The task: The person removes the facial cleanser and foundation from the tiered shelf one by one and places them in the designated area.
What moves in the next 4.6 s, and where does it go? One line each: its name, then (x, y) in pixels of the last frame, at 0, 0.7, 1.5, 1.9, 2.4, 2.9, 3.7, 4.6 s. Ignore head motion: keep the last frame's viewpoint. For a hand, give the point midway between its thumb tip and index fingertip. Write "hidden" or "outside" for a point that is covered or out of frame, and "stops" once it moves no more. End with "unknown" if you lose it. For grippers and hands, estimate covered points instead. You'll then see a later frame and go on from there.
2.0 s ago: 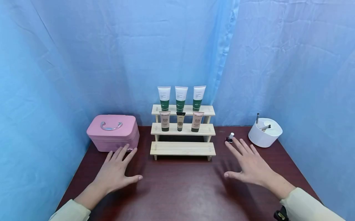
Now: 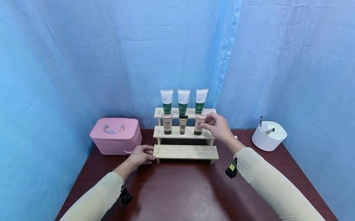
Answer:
pink BB cream tube: (199, 125) (210, 128) (230, 152) (229, 156) (227, 158) stops
right hand: (205, 122) (215, 124) (235, 146) (233, 150) (231, 152) (229, 154) (231, 153) (204, 130)

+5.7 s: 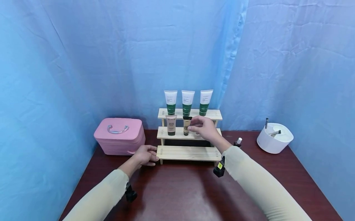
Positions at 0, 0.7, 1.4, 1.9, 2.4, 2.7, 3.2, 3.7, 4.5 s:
slim beige foundation tube with black cap: (186, 126) (186, 126) (203, 123) (227, 135) (237, 150) (241, 156) (242, 162) stops
right hand: (191, 125) (190, 125) (206, 121) (229, 131) (240, 145) (243, 150) (244, 157) (244, 159) (246, 159)

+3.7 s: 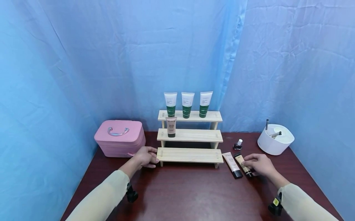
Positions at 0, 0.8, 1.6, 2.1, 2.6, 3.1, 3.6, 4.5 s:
right hand: (245, 161) (247, 161) (236, 139) (203, 126) (184, 124) (179, 125) stops

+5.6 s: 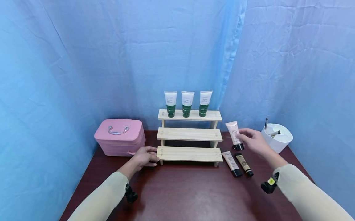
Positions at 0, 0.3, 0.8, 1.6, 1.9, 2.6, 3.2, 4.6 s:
pink BB cream tube: (235, 136) (246, 145) (256, 160) (256, 164) (256, 165) (257, 165) (257, 165) hidden
right hand: (238, 132) (250, 142) (259, 156) (259, 160) (260, 160) (262, 160) (250, 136) (208, 105)

